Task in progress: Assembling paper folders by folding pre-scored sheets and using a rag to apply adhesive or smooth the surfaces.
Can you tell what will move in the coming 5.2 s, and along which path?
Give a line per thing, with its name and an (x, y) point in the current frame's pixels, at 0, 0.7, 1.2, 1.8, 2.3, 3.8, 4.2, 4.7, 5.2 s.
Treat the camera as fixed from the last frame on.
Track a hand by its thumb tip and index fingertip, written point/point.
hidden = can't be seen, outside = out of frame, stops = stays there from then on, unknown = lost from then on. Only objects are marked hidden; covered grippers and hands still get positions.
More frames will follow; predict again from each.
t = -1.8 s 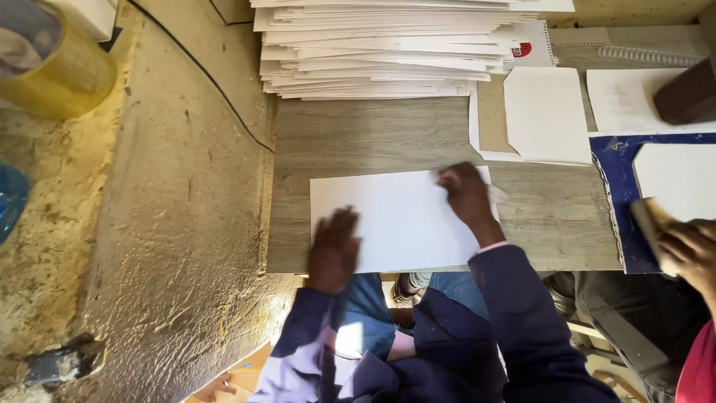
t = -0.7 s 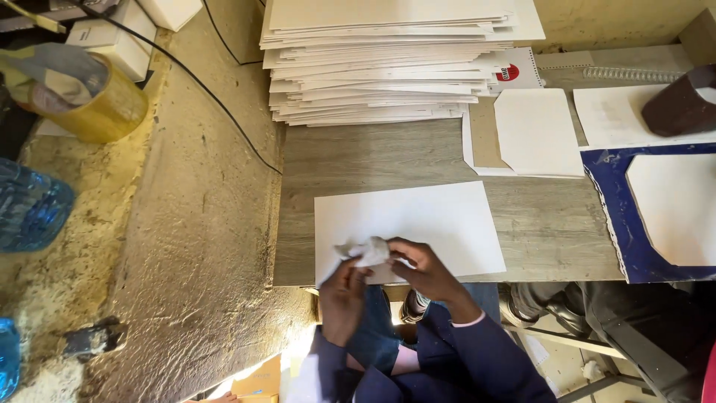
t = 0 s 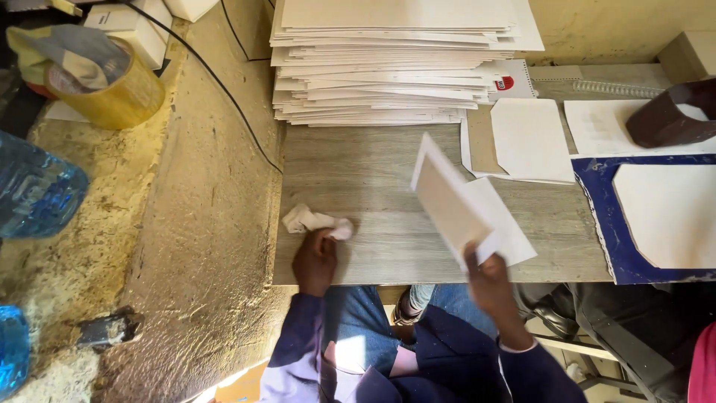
crumpled white rag: (318, 223) (331, 225) (331, 226) (332, 167) (351, 154) stops
white folder cover with cardboard panels: (464, 213) (404, 10) stops
white folder cover with cardboard panels: (518, 140) (518, 140) (520, 143) (493, 191) (448, 264) (412, 265) (398, 237) (391, 237) (395, 243)
left hand: (327, 238)/(332, 232) (341, 242)/(342, 235) (342, 240)/(345, 234) (327, 175)/(330, 167) (382, 298)/(382, 300) (324, 238)/(320, 230) (316, 197)/(313, 190) (388, 198)/(382, 190) (390, 205)/(389, 186)
right hand: (471, 241)/(459, 251) (489, 30)/(463, 44) (551, 154)/(579, 153) (526, 211)/(523, 202) (499, 269)/(488, 249) (474, 211)/(469, 203) (460, 195)/(462, 185) (395, 208)/(401, 185) (399, 217)/(395, 207)

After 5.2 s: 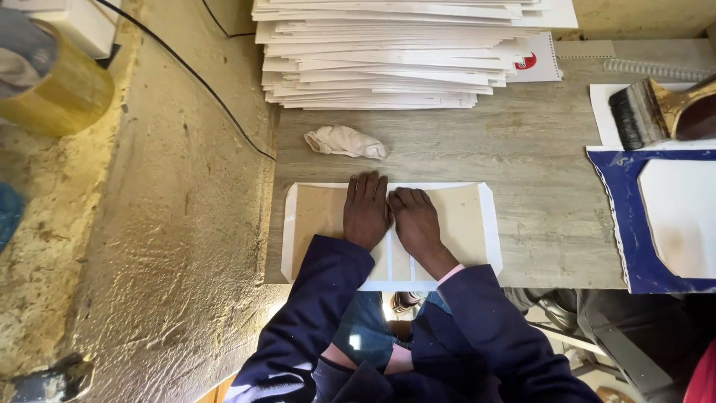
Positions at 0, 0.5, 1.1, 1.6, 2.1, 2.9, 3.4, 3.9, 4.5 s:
crumpled white rag: (346, 142) (346, 142) (346, 142) (346, 142) (323, 141) (451, 95) (434, 136) stops
white folder cover with cardboard panels: (390, 237) (389, 233) (390, 233) (389, 232) (391, 234) (391, 236) (374, 287) (412, 266) (417, 219)
left hand: (386, 198)/(385, 178) (380, 202)/(379, 188) (359, 196)/(357, 188) (337, 193)/(326, 184) (342, 196)/(342, 184) (398, 319)/(402, 330) (324, 258)/(308, 250) (379, 269)/(375, 253) (336, 194)/(327, 188)
right hand: (396, 210)/(392, 198) (392, 201)/(410, 183) (407, 196)/(437, 181) (426, 194)/(459, 176) (347, 155)/(333, 143) (490, 118)/(475, 113) (386, 222)/(377, 176) (449, 203)/(461, 190) (512, 120)/(502, 115)

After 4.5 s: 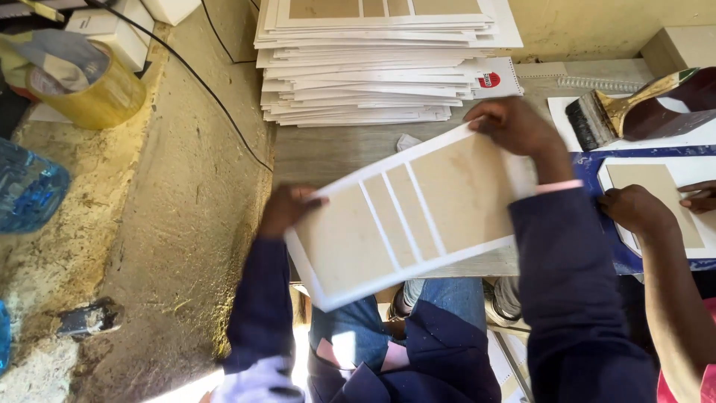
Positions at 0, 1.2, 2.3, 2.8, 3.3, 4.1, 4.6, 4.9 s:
crumpled white rag: (407, 142) (407, 142) (407, 142) (407, 142) (407, 142) (407, 142) (362, 177) (424, 169)
white folder cover with cardboard panels: (401, 215) (370, 225) (376, 234) stops
left hand: (328, 196)/(320, 193) (331, 189)/(331, 183) (369, 203)/(371, 198) (369, 200)/(372, 196) (361, 206)/(362, 194) (334, 200)/(332, 191) (325, 199)/(323, 187) (323, 200)/(322, 189)
right hand: (475, 125)/(466, 121) (373, 156)/(378, 135) (382, 204)/(382, 189) (377, 214)/(386, 184) (381, 213)/(390, 192) (403, 209)/(427, 193) (378, 197)/(377, 196) (443, 186)/(441, 182)

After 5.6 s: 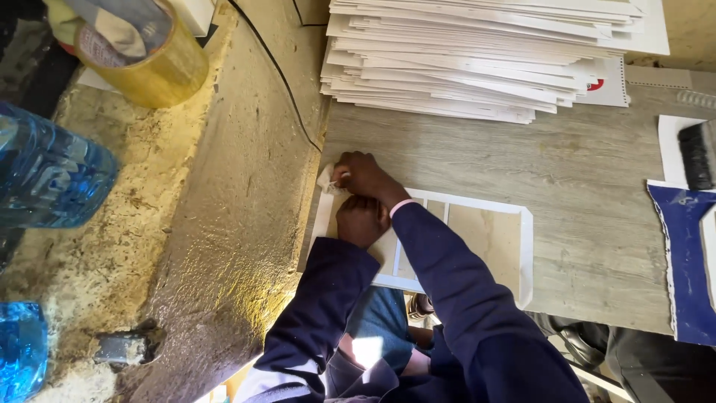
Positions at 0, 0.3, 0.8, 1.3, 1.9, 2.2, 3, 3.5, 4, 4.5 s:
crumpled white rag: (329, 177) (386, 162) (497, 139) (410, 193) (457, 134) stops
white folder cover with cardboard panels: (420, 244) (421, 238) (421, 238) (421, 238) (418, 283) (415, 303) (436, 272) (438, 276) (443, 282) (444, 281)
left hand: (380, 206)/(375, 205) (382, 242)/(370, 252) (353, 292)/(358, 292) (358, 295)/(363, 294) (343, 286)/(327, 278) (348, 233)/(339, 210) (395, 168)/(400, 167) (398, 175)/(402, 173) (400, 186)/(404, 180) (400, 190)/(401, 185)
right hand: (337, 181)/(338, 184) (392, 167)/(393, 162) (473, 155)/(475, 159) (408, 192)/(398, 170) (451, 234)/(474, 248) (461, 263)/(456, 260) (499, 176)/(499, 175) (507, 184)/(501, 186) (509, 189)/(504, 193) (512, 191)/(507, 192)

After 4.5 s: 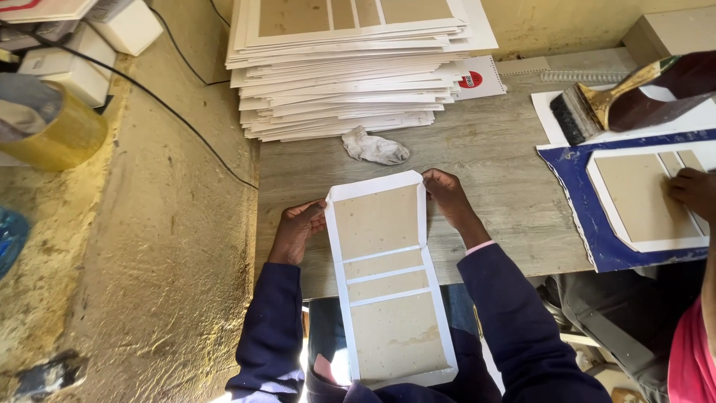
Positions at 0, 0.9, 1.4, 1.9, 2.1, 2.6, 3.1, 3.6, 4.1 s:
crumpled white rag: (374, 148) (374, 148) (374, 148) (374, 148) (360, 145) (404, 159) (360, 221) (343, 151) (343, 151)
white folder cover with cardboard panels: (386, 275) (380, 267) (384, 266) (384, 265) (383, 264) (381, 265) (381, 266) (381, 263) (411, 257)
left hand: (325, 204)/(328, 199) (323, 190)/(326, 186) (340, 203)/(341, 186) (338, 205)/(339, 189) (337, 205)/(339, 191) (337, 206)/(339, 199) (322, 206)/(328, 201) (304, 220)/(303, 215) (308, 218)/(308, 214)
right hand: (424, 182)/(420, 184) (352, 204)/(353, 167) (357, 202)/(360, 192) (362, 202)/(380, 197) (373, 158)/(370, 154) (417, 173)/(417, 172) (370, 195)/(371, 199) (355, 363)/(355, 350) (399, 344)/(401, 340)

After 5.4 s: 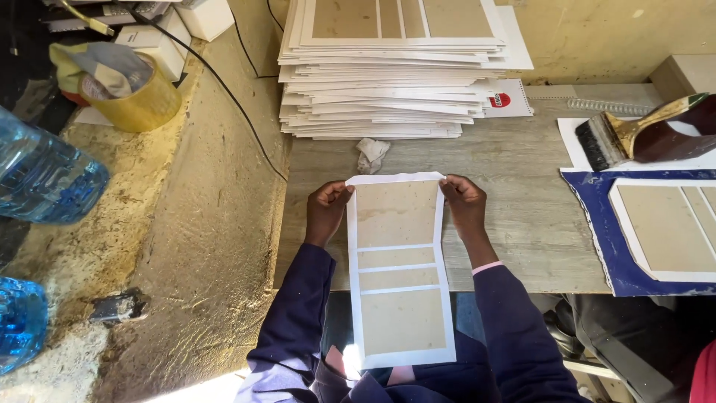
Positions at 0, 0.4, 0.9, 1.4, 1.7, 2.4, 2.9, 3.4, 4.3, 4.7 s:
crumpled white rag: (371, 154) (371, 154) (371, 154) (371, 154) (371, 154) (371, 154) (371, 154) (370, 155) (401, 181) (443, 183)
left hand: (349, 188)/(351, 185) (339, 193)/(341, 190) (343, 196)/(346, 190) (347, 201)/(351, 193) (351, 199)/(360, 198) (351, 223)/(357, 214) (362, 211)/(366, 200) (364, 214)/(370, 200) (358, 212)/(362, 208) (346, 279)/(347, 289)
right hand: (442, 181)/(442, 179) (432, 182)/(432, 180) (442, 184)/(439, 191) (447, 187)/(445, 192) (444, 188)/(438, 190) (374, 207)/(379, 191) (384, 211)/(402, 188) (381, 166)/(373, 155) (400, 201)/(396, 200) (432, 199)/(432, 204)

